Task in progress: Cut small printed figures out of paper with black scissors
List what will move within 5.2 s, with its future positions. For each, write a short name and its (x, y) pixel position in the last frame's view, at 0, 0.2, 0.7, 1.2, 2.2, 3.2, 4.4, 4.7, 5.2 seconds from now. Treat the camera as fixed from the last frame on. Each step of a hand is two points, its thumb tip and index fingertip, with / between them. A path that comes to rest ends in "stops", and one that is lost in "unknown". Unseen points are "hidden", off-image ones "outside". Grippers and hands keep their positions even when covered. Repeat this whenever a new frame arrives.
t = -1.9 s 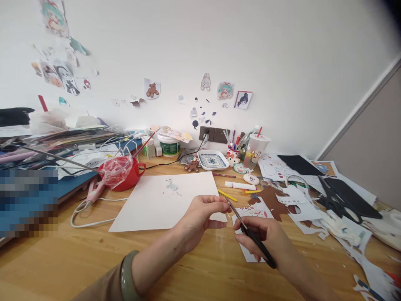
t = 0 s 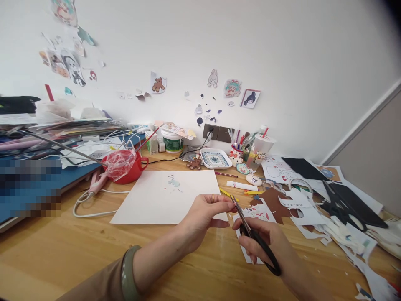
black scissors: (253, 234) (253, 234) (252, 233) (253, 234) (253, 234) (266, 225) (255, 222) (254, 219) (251, 220)
tiny paper cutout: (234, 203) (234, 203) (234, 204) (234, 203) (233, 202) (243, 220) (239, 224) (212, 206) hidden
left hand: (235, 204)/(234, 207) (235, 205)/(235, 207) (234, 204)/(235, 207) (235, 205)/(234, 207) (234, 204)/(234, 207) (245, 219)/(240, 221) (236, 225)/(236, 224) (213, 205)/(210, 208) (165, 184)/(163, 184)
right hand: (236, 237)/(234, 232) (236, 237)/(234, 232) (235, 235)/(234, 232) (236, 236)/(236, 233) (236, 235)/(236, 233) (246, 221)/(249, 207) (239, 221)/(240, 210) (240, 218)/(240, 208) (237, 221)/(237, 210)

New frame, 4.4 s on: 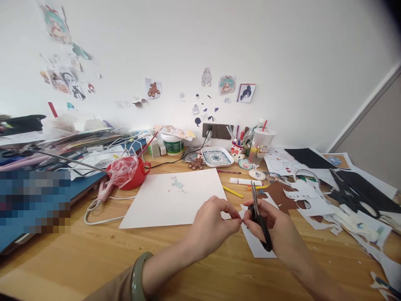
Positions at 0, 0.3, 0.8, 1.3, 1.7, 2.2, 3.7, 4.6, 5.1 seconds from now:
black scissors: (258, 217) (257, 214) (254, 215) (255, 216) (299, 199) (298, 197) (274, 212) (324, 196) outside
tiny paper cutout: (242, 220) (214, 204) hidden hidden hidden hidden hidden hidden hidden
sheet printed with teal and red figures: (256, 238) (256, 238) (256, 238) (256, 238) (256, 238) (256, 238) (269, 232) (295, 203) (344, 168)
small white paper scrap: hidden (229, 227) (229, 227) (229, 227) (229, 227) (229, 227) hidden (252, 236) (268, 209)
left hand: (239, 222)/(240, 220) (215, 203)/(213, 207) (169, 187)/(167, 187) (172, 177)/(170, 176) (245, 255)/(238, 256) (237, 259)/(236, 245) (239, 222)/(239, 225) (255, 264)/(247, 252) (269, 220)/(265, 209)
right hand: (242, 217)/(242, 206) (242, 214)/(242, 204) (241, 217)/(240, 207) (242, 217)/(241, 207) (278, 194)/(278, 187) (288, 197)/(287, 193) (271, 214)/(279, 205) (313, 197)/(312, 188) (370, 181)/(384, 172)

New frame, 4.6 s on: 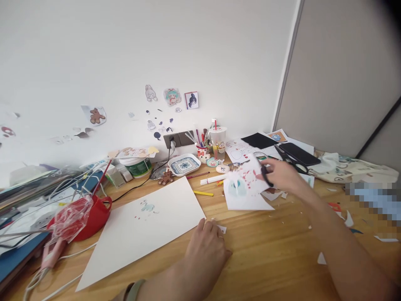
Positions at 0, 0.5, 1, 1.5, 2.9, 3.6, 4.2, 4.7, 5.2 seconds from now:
black scissors: (264, 171) (296, 152) (260, 165) (242, 176) hidden (233, 182) (234, 180) (240, 175) (262, 161)
sheet printed with teal and red figures: (245, 186) (257, 150) (227, 181) (217, 195) (206, 182) (199, 178) (200, 178) (207, 174) (225, 173)
small white paper scrap: (222, 229) (231, 198) hidden hidden (229, 200) stops
left hand: (228, 253)/(222, 245) (233, 208)/(231, 198) (201, 176)/(209, 176) (208, 193)/(208, 185) (202, 182)/(206, 178) (195, 181)/(201, 175) (196, 181)/(201, 176) (192, 180)/(193, 177) (205, 191)/(205, 186)
right hand: (258, 175)/(256, 168) (279, 152)/(285, 143) (247, 167)/(248, 162) (230, 178)/(233, 170) unknown

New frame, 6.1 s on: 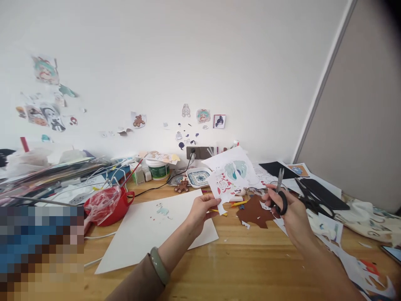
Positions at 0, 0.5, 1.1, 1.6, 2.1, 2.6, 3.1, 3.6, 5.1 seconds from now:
black scissors: (278, 193) (245, 213) (241, 213) (240, 216) (241, 219) (241, 217) (242, 216) (245, 217) (247, 216)
sheet printed with teal and red figures: (232, 175) (218, 194) (226, 190) (214, 180) (212, 176) (214, 179) (216, 179) (218, 175) (218, 172)
left hand: (222, 200)/(219, 202) (220, 199)/(217, 197) (221, 204)/(220, 188) (219, 202)/(220, 196) (221, 197)/(219, 197) (224, 200)/(223, 198) (225, 199)/(225, 196) (226, 199)/(226, 196) (229, 200)/(229, 198)
right hand: (268, 189)/(266, 187) (235, 215)/(234, 210) (237, 209)/(228, 210) (233, 216)/(227, 213) (233, 222)/(234, 216) (233, 222)/(235, 215) (234, 221)/(237, 215) (237, 223)/(239, 216) (238, 223)/(241, 217)

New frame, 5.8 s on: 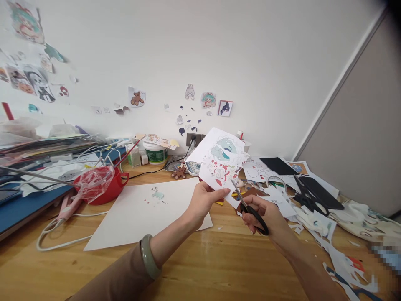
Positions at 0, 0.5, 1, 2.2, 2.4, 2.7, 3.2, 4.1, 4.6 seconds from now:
sheet printed with teal and red figures: (221, 160) (227, 160) (235, 160) (239, 164) (240, 164) (243, 165) stops

